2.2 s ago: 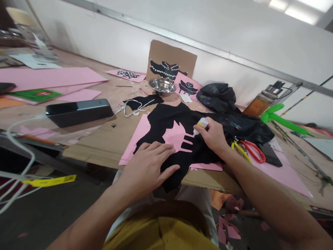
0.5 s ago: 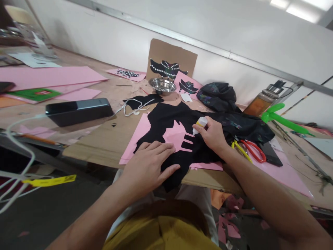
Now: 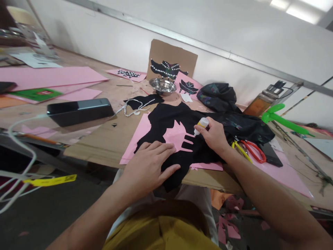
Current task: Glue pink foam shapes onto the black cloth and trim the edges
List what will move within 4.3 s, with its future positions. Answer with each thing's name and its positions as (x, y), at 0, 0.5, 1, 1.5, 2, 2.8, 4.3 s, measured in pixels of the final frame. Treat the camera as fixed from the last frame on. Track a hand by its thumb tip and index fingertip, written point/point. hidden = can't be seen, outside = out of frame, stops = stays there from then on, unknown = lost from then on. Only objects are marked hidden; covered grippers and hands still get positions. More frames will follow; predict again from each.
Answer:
small white glue bottle with yellow label: (201, 126) (201, 125) (201, 125) (200, 125) (198, 124) (189, 121) (190, 121)
right hand: (195, 125)/(204, 130) (195, 125)/(204, 130) (195, 125)/(204, 130) (194, 125)/(203, 130) (191, 124)/(200, 129) (183, 122)/(192, 125) (183, 124)/(190, 124)

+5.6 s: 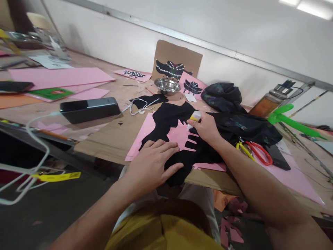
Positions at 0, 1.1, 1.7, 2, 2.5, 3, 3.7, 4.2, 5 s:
small white glue bottle with yellow label: (195, 119) (195, 119) (194, 119) (190, 122) (189, 122) (194, 123) (193, 125) (190, 127) (189, 127)
right hand: (188, 121)/(195, 122) (188, 121)/(196, 122) (187, 122)/(194, 122) (184, 124)/(193, 125) (181, 125)/(191, 126) (187, 125)/(196, 127) (185, 127)/(194, 129) (184, 129)/(192, 130) (182, 129)/(191, 130)

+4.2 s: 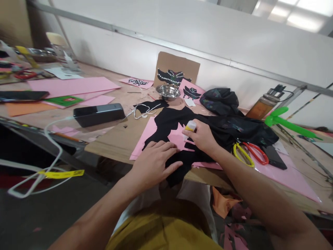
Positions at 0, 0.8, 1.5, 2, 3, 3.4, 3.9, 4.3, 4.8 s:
small white glue bottle with yellow label: (189, 128) (188, 128) (184, 130) (187, 129) (178, 129) stops
right hand: (183, 131)/(191, 132) (182, 131)/(189, 131) (178, 132)/(187, 133) (178, 132)/(188, 133) (170, 133)/(180, 133) stops

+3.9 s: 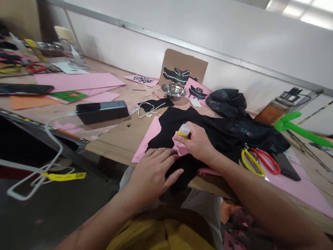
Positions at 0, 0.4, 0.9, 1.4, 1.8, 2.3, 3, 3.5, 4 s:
small white glue bottle with yellow label: (183, 132) (181, 131) (184, 131) (182, 131) (186, 131) (189, 132) (190, 132) (194, 133) hidden
right hand: (174, 136)/(185, 137) (173, 136)/(184, 135) (174, 134)/(186, 136) (173, 135)/(185, 135) (177, 135)/(188, 136) (179, 137)/(189, 137) (181, 136)/(192, 137) (185, 136)/(194, 137) unknown

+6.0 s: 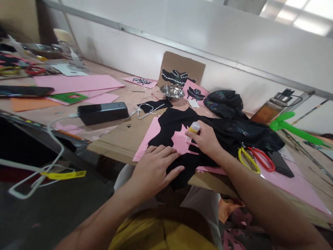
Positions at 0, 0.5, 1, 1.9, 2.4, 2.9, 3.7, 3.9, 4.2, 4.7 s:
right hand: (186, 132)/(194, 133) (186, 132)/(194, 134) (183, 133)/(191, 135) (188, 130)/(197, 132) (189, 127)/(198, 129) (188, 128)/(196, 129) (192, 128)/(199, 129) (189, 128)/(197, 130) (183, 129)/(193, 131) (187, 132)/(195, 133)

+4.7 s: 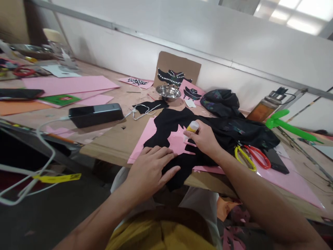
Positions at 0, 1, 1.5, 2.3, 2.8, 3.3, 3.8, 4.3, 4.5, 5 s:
small white glue bottle with yellow label: (191, 129) (192, 130) (192, 130) (193, 131) (197, 133) (192, 131) (198, 133) (197, 133) (196, 132) (192, 131)
right hand: (183, 132)/(191, 133) (185, 133)/(194, 134) (185, 132)/(194, 133) (186, 134)/(195, 135) (190, 135)/(198, 136) (185, 134)/(194, 135) (191, 136)/(199, 137) (190, 135)/(199, 137) (189, 135)/(197, 136) (185, 134)/(194, 135)

